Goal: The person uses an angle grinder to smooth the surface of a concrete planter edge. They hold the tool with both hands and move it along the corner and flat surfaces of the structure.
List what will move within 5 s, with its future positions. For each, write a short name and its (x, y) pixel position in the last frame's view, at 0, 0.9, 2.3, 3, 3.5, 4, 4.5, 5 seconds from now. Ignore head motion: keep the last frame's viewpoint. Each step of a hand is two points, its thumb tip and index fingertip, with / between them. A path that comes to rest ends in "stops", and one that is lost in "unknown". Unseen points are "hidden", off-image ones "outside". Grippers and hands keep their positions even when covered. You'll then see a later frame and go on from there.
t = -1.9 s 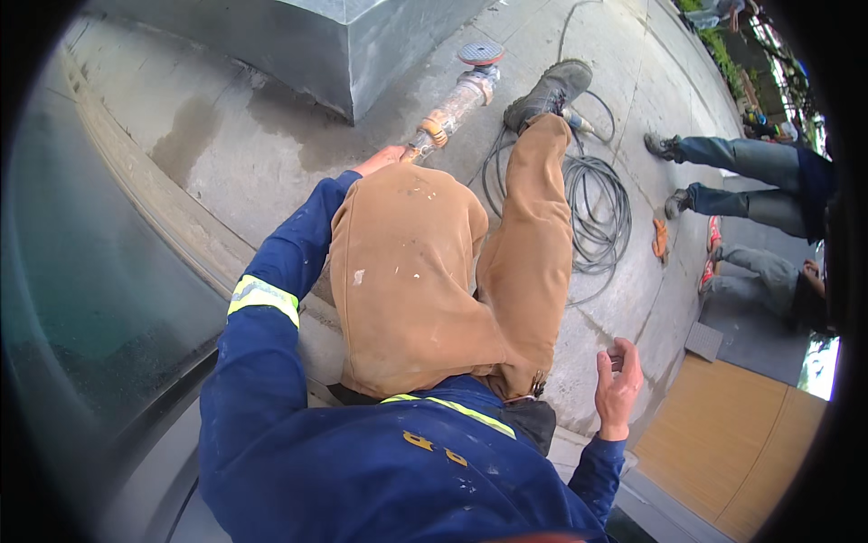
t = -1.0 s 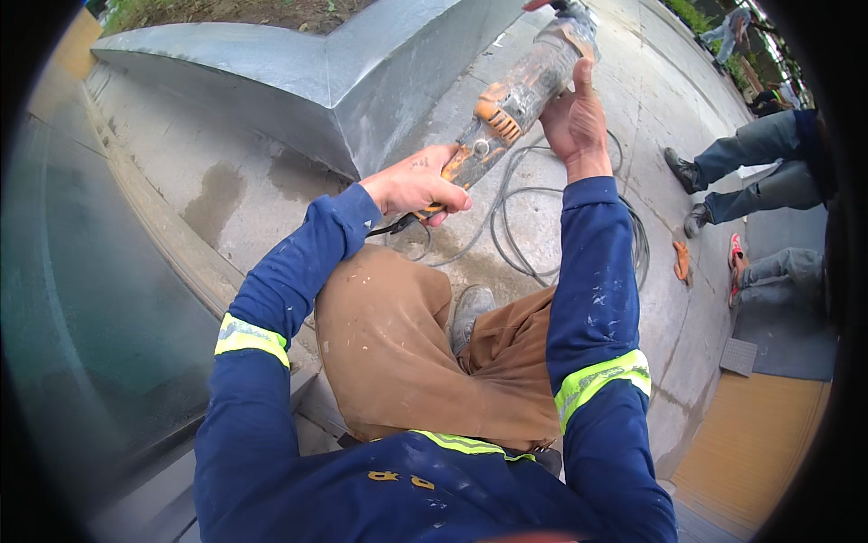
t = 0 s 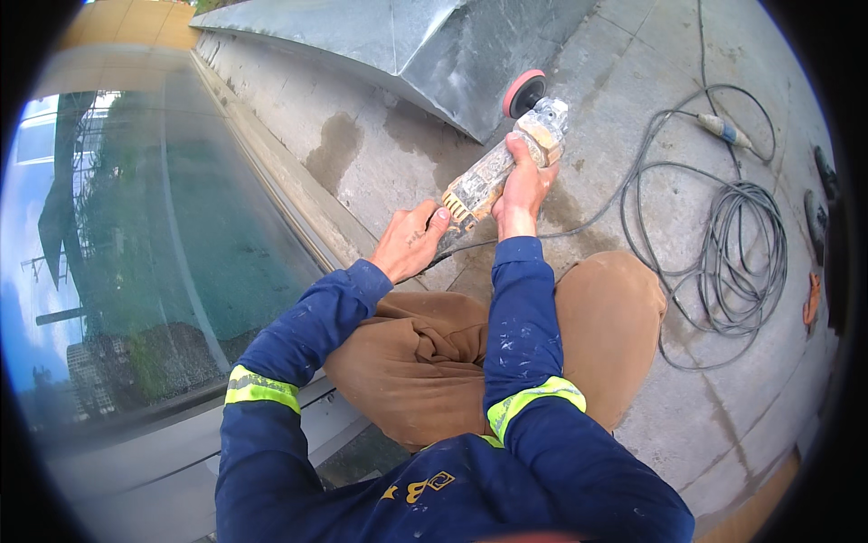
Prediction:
angle grinder with pink pad: (494, 174) (455, 169) (426, 177) (427, 181) (433, 192) (429, 188) (432, 191) (436, 189)
left hand: (449, 213)/(435, 220) (396, 260)/(389, 217) (380, 263)/(367, 233) (386, 268)/(372, 236) (388, 272)/(376, 241) (386, 270)/(373, 239) (391, 269)/(380, 239) (395, 272)/(382, 240)
right hand: (509, 135)/(543, 139) (513, 117)/(510, 118) (457, 117)/(485, 107) (459, 115)/(482, 106) (467, 127)/(480, 124) stops

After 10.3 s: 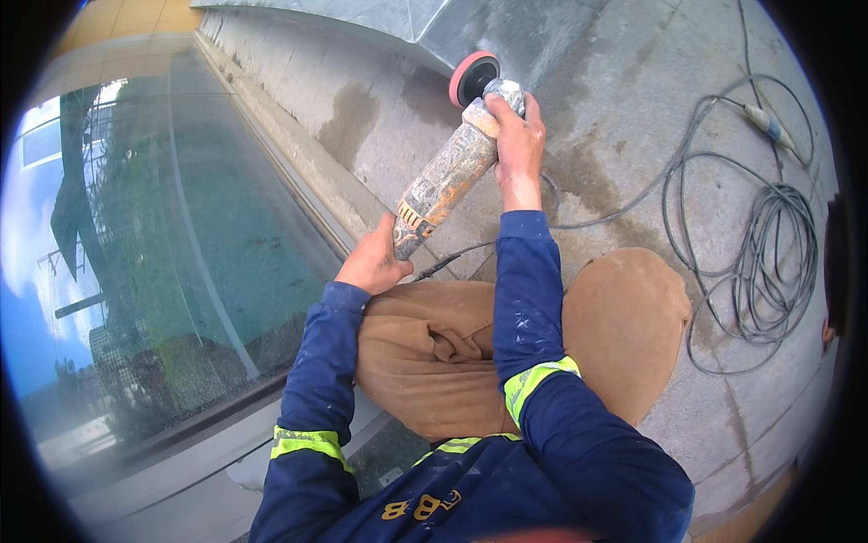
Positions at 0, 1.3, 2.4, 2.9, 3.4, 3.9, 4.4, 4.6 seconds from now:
angle grinder with pink pad: (454, 168) (457, 173) (462, 166) (458, 174) (455, 170) (457, 146) (473, 106) (493, 107)
left hand: (407, 264)/(393, 229) (431, 262)/(420, 225) (428, 254)/(415, 220) (424, 255)/(409, 224) (424, 252)/(411, 219) (435, 236)/(416, 209) (444, 206)/(422, 180) (470, 205)/(446, 176)
right hand: (492, 97)/(512, 91) (485, 101)/(505, 92) (490, 99)/(511, 86) (489, 104)/(511, 98) (485, 101)/(512, 91) (483, 69)/(512, 56) (503, 17)/(527, 12) (520, 18)/(543, 14)

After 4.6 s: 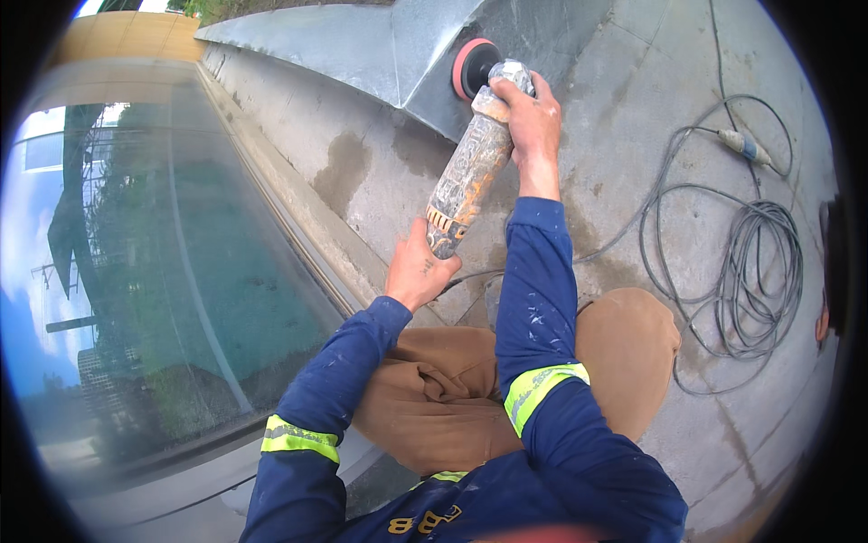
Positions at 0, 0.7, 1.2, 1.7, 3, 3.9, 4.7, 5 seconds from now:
angle grinder with pink pad: (473, 164) (461, 163) (465, 155) (475, 148) stops
left hand: (454, 256)/(432, 228) (437, 252)/(415, 223) (435, 248)/(411, 219) (443, 239)/(421, 211) (461, 248)/(438, 223) stops
right hand: (496, 79)/(519, 71) (488, 80)/(507, 73) (495, 75)/(519, 69) (491, 65)/(524, 61) (487, 73)/(524, 53) (493, 65)/(522, 48) (489, 74)/(525, 54) (490, 74)/(526, 54)

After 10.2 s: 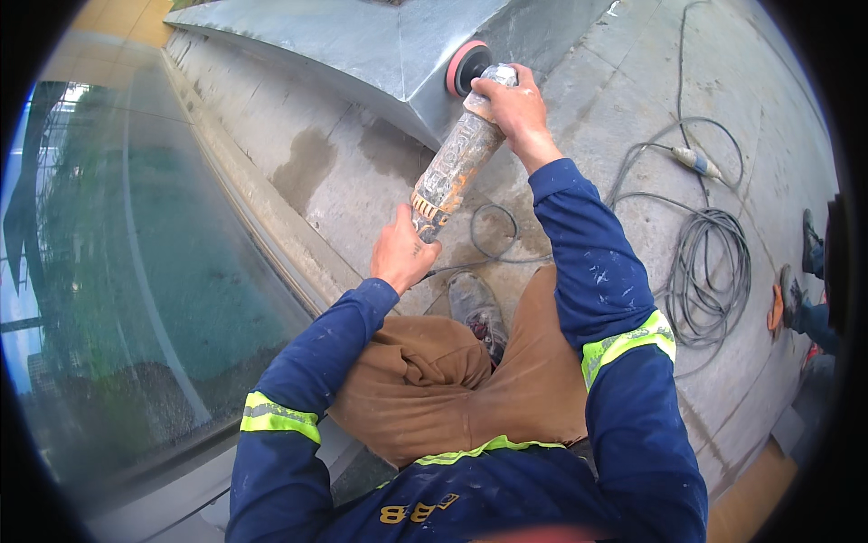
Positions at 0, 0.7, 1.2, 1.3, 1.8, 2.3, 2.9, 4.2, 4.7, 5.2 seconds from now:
angle grinder with pink pad: (460, 157) (464, 150) (458, 156) (461, 164) (466, 164) (450, 159) (452, 168) (443, 173) (462, 164) (460, 149)
left hand: (434, 242)/(412, 218) (436, 239)/(415, 214) (433, 243)/(413, 218) (435, 247)/(415, 223) (437, 245)/(416, 220) (424, 245)/(404, 220) (420, 249)/(399, 224) (420, 257)/(400, 230) (431, 242)/(412, 215) (433, 233)/(410, 207)
right hand: (477, 82)/(509, 67) (479, 74)/(508, 60) (474, 84)/(506, 68) (476, 91)/(507, 76) (478, 91)/(509, 78) (469, 88)/(502, 72) (470, 97)/(501, 82) (465, 103)/(496, 84) (482, 94)/(508, 81) (481, 76)/(509, 63)

